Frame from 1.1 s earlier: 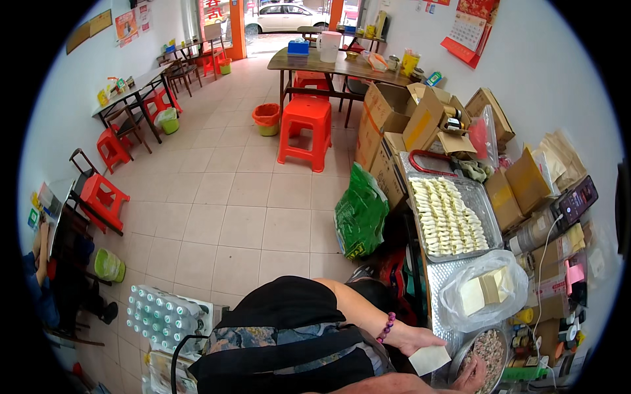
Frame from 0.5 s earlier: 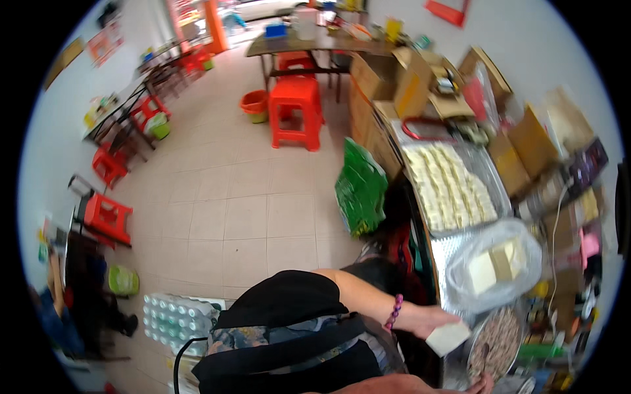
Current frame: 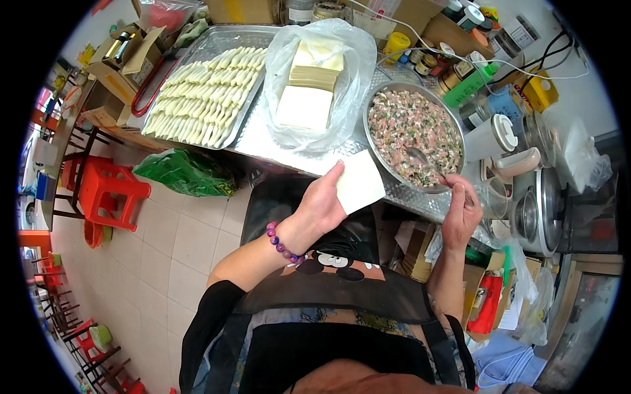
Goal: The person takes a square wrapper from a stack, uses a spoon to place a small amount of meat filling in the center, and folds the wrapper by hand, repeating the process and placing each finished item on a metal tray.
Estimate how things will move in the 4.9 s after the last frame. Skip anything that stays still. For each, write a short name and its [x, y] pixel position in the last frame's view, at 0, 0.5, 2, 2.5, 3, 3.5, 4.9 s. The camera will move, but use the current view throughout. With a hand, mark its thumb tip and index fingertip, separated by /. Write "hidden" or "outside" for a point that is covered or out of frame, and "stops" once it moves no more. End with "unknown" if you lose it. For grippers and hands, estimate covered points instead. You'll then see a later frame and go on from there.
square wonton wrapper: [360, 182] [365, 180] [366, 178] [363, 180] [353, 173] [356, 176] [376, 170]
metal spoon: [424, 161] [395, 166] [390, 176] [388, 186] [411, 165] [408, 166] [399, 170]
left hand: [339, 162]/[363, 161] [344, 158]/[369, 157] [347, 156]/[373, 152] [342, 159]/[367, 156] [335, 154]/[357, 149] [337, 155]/[359, 152] [354, 147]/[383, 144]
right hand: [455, 183]/[445, 180] [424, 179]/[414, 178] [415, 216]/[415, 205] [402, 223]/[401, 211] [438, 197]/[432, 192] [443, 199]/[435, 192] [430, 206]/[427, 197]

